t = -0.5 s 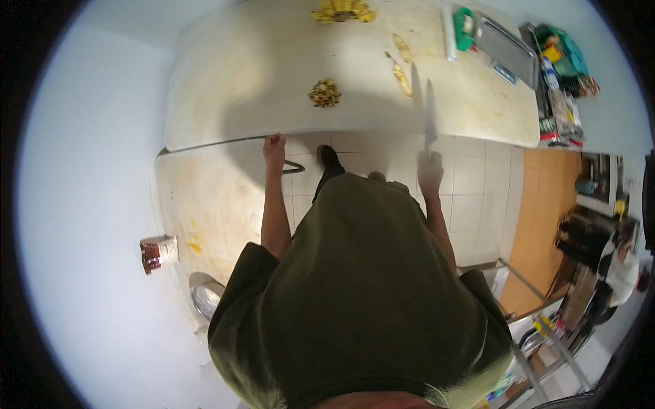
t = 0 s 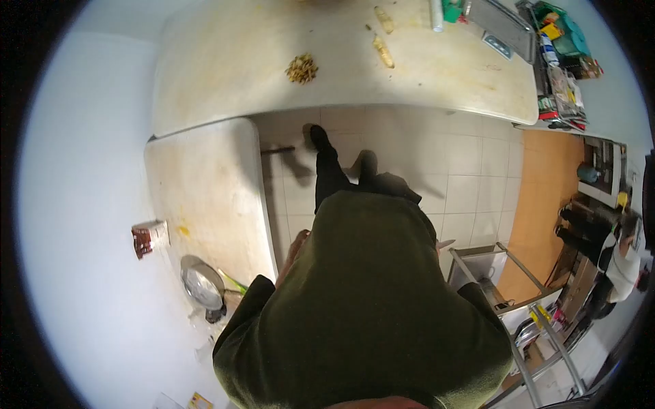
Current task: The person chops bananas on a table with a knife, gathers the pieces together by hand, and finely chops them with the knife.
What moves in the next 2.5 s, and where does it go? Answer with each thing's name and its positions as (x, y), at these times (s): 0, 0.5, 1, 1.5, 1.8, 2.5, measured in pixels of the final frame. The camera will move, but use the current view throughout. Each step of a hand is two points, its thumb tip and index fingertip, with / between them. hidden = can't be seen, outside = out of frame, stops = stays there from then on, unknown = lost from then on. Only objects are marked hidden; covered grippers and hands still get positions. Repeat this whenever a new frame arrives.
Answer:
kitchen knife: (443, 244) (419, 164) hidden hidden hidden (407, 151)
left hand: (312, 228)/(308, 230) (308, 210)/(302, 213) (249, 15)/(246, 8) (245, 5)/(241, 3) (240, 1)/(233, 2) (262, 65)/(259, 62)
right hand: (433, 236)/(430, 244) (421, 171)/(426, 179) (388, 148)/(402, 152) (386, 145)/(399, 154) (393, 148)/(402, 160) (398, 151)/(393, 165)

